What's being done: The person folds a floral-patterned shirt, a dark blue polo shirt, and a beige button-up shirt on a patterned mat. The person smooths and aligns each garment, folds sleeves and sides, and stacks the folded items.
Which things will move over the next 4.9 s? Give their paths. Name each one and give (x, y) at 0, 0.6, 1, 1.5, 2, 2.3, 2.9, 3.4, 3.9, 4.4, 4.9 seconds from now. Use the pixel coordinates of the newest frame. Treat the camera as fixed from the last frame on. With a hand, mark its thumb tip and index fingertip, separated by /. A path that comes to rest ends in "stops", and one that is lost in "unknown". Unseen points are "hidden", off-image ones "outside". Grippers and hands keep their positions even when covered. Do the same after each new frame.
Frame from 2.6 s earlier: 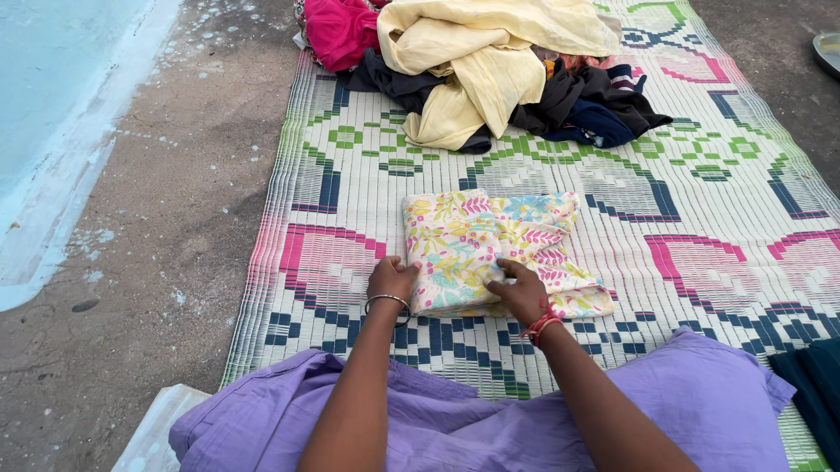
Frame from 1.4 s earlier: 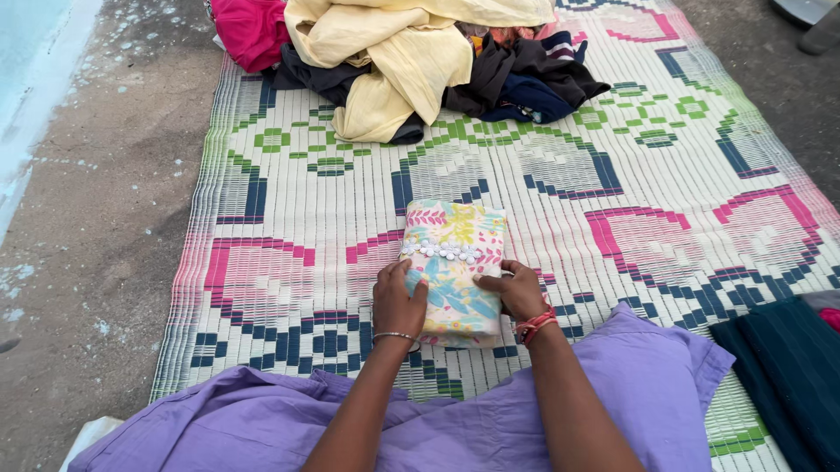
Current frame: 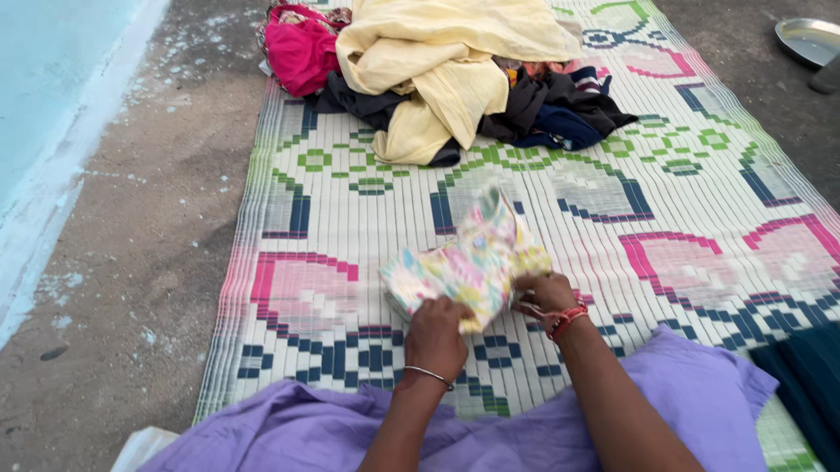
floral-patterned shirt: (465, 269) (456, 291) (458, 298) (461, 301) (449, 314) (571, 327) outside outside outside stops
left hand: (455, 335)/(472, 321) (409, 282)/(382, 271) (402, 285)/(392, 287) (419, 294)/(402, 286) (420, 295)/(402, 298) (550, 280)/(543, 285) outside (839, 321)/(832, 290) (503, 231)/(465, 202) (486, 161)/(478, 160) (537, 151)/(535, 146)
right hand: (519, 281)/(521, 276) (495, 243)/(509, 233) (478, 238)/(486, 218) (488, 260)/(496, 246) (509, 297)/(499, 284) (719, 333)/(709, 298) outside outside (566, 257)/(597, 231) (527, 235)/(562, 200) (529, 233)/(566, 195)

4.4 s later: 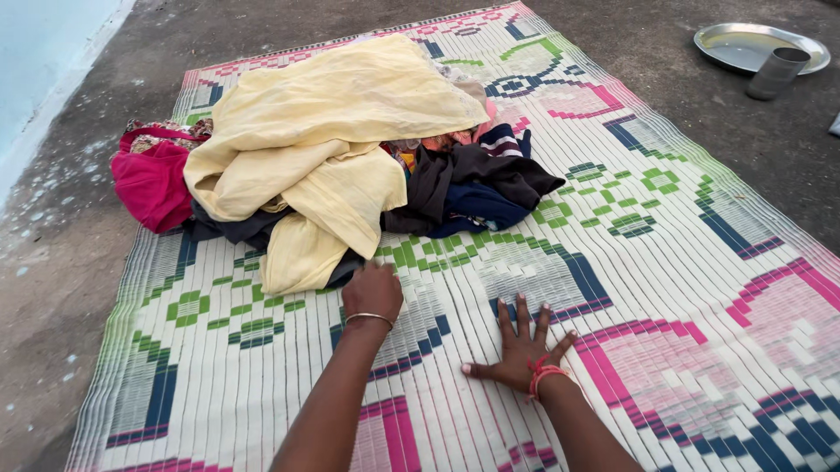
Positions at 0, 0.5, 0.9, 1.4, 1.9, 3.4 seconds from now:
dark blue polo shirt: (479, 207) (479, 207) (489, 210) (422, 330) outside (423, 439)
dark brown-grey garment: (453, 173) (453, 173) (453, 173) (462, 220) (427, 261) (427, 261)
left hand: (397, 280)/(389, 277) (461, 246)/(460, 238) (491, 240)/(490, 219) (465, 380)/(457, 348) outside outside/(292, 449)
right hand: (465, 372)/(505, 305) (465, 373)/(507, 300) (471, 371)/(510, 298) (468, 372)/(513, 320) outside/(480, 410) outside/(590, 408)

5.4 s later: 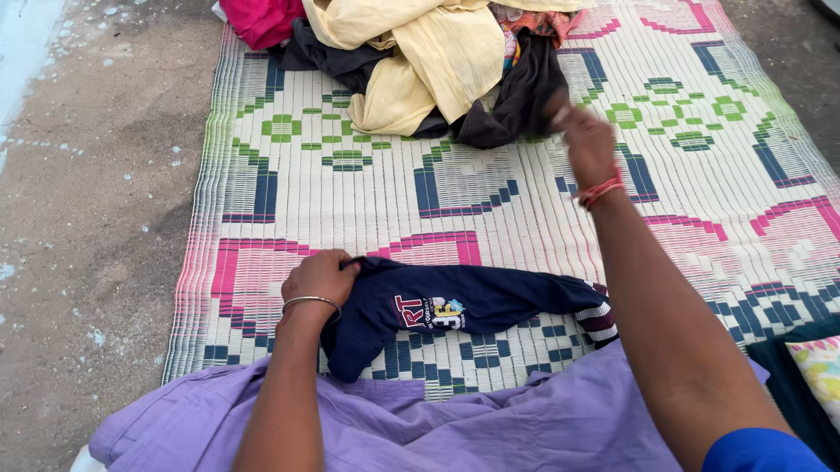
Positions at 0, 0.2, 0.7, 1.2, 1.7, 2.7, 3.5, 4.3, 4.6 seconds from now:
dark blue polo shirt: (453, 299) (456, 296) (453, 283) (465, 283) (432, 283) (432, 319) (448, 275) (449, 296) (453, 302)
dark brown-grey garment: (518, 98) (540, 96) stops
left hand: (359, 267)/(349, 264) (358, 245)/(349, 249) (299, 237)/(292, 231) (376, 310)/(314, 259) (319, 284)/(311, 254) (352, 264)/(353, 253) (400, 318)/(395, 303) (392, 396)/(385, 389) (381, 284)/(369, 278)
right hand: (558, 112)/(552, 119) (527, 184)/(543, 145) (624, 290)/(654, 237) (561, 297)/(582, 257) (552, 288)/(561, 271) (544, 307)/(562, 279) (569, 296)/(576, 273) (628, 350)/(625, 347) (604, 280)/(621, 258)

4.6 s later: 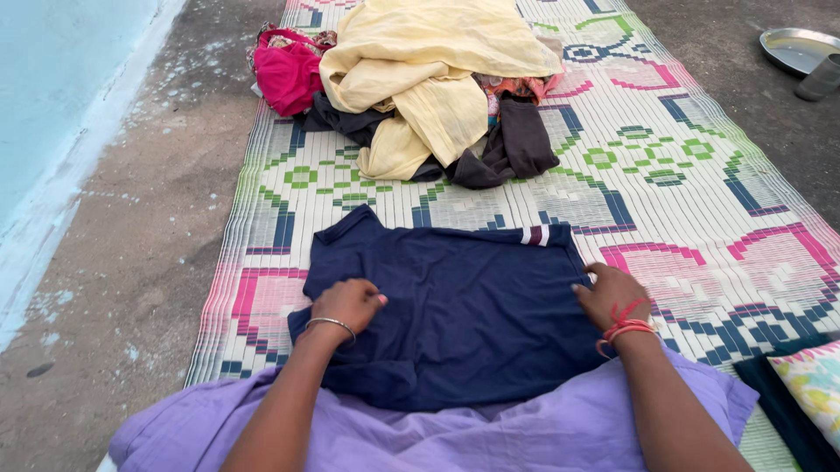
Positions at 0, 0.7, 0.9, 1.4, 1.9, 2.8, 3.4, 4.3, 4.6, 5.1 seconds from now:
dark blue polo shirt: (446, 312) (461, 272) (458, 273) (459, 292) (467, 289) (469, 284) (469, 282) (465, 281) (459, 282) (472, 284)
left hand: (384, 298)/(375, 296) (357, 176)/(348, 177) (351, 191)/(342, 192) (346, 288)/(361, 291) (351, 250)/(344, 254) (369, 250)/(329, 236) (352, 274)/(329, 260) (402, 249)/(380, 225) (442, 262)/(432, 234) (373, 244)/(365, 243)
right hand: (574, 286)/(587, 268) (558, 196)/(559, 189) (557, 223)/(564, 203) (589, 235)/(599, 230) (577, 240)/(588, 252) (575, 226)/(605, 213) (585, 250)/(581, 251) (571, 229)/(601, 209) (451, 268)/(453, 235) (577, 243)/(580, 226)

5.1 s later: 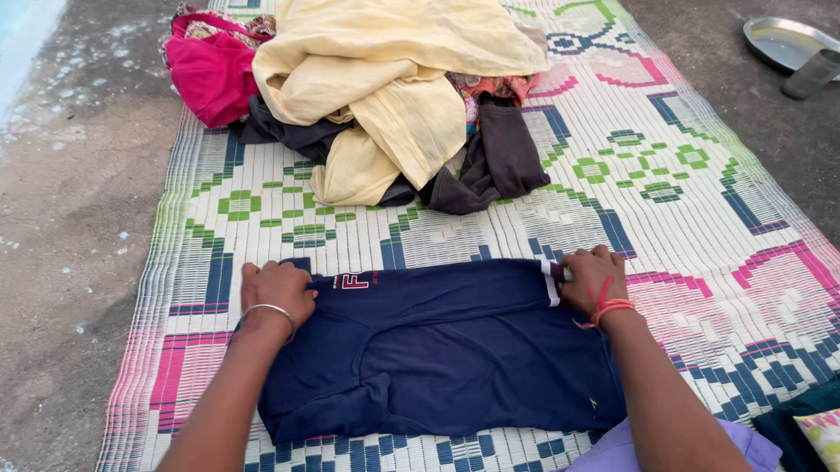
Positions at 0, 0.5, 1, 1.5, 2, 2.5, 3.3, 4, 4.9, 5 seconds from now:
dark blue polo shirt: (440, 345) (417, 350) (387, 469) (430, 362) (425, 342) (429, 368) (426, 366) (429, 370) (443, 331) (436, 327)
left hand: (311, 296)/(302, 293) (176, 314)/(163, 298) (41, 453)/(68, 438) (266, 302)/(262, 273) (317, 415)/(242, 380) (283, 459)/(258, 447) outside/(268, 450) outside/(263, 435) (292, 345)/(266, 316) (292, 356)/(250, 326)
right hand: (565, 284)/(568, 263) (682, 282)/(667, 270) (784, 327)/(770, 319) (596, 292)/(654, 252) (569, 389)/(632, 351) (616, 386)/(644, 356) (606, 396)/(619, 378) (631, 427)/(627, 393) (618, 322)/(656, 301) (596, 335)/(645, 306)

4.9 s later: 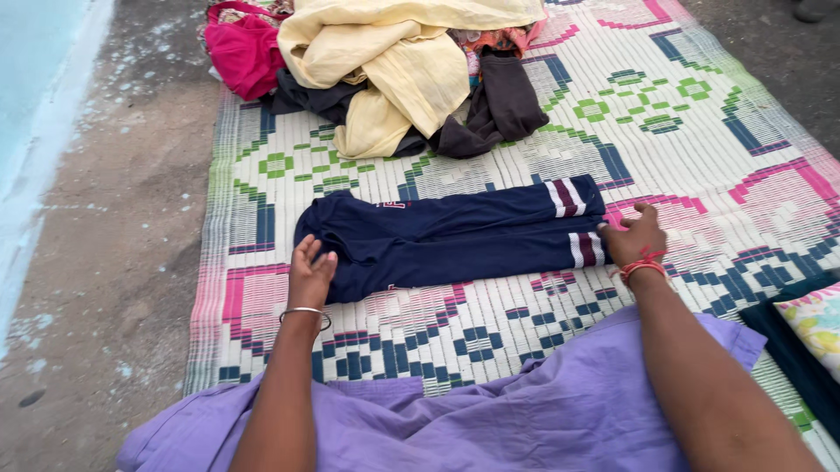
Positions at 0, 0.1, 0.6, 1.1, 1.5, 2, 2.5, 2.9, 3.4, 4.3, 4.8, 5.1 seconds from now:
dark blue polo shirt: (449, 239) (443, 238) (450, 238) (451, 254) (439, 251) (451, 251) (439, 251) (432, 256) (444, 253) (412, 253) (403, 250) (344, 251)
left hand: (332, 251)/(311, 234) (333, 260)/(301, 239) (319, 275)/(313, 277) (376, 287)/(379, 275) (398, 293)/(387, 278) (346, 290)/(349, 282) (342, 287)/(333, 275) (407, 286)/(393, 253) (406, 286)/(392, 257) (406, 274)/(393, 251) (397, 259)/(374, 236) (295, 238)/(298, 240)
right hand: (600, 231)/(634, 212) (583, 246)/(626, 219) (601, 257)/(614, 256) (563, 268)/(576, 252) (571, 264)/(602, 247) (410, 284)/(413, 260) (388, 279)/(373, 273) (522, 248)/(541, 226) (580, 229)/(608, 227) (509, 237)/(534, 227) (487, 221)/(488, 218) (329, 236)/(349, 210)

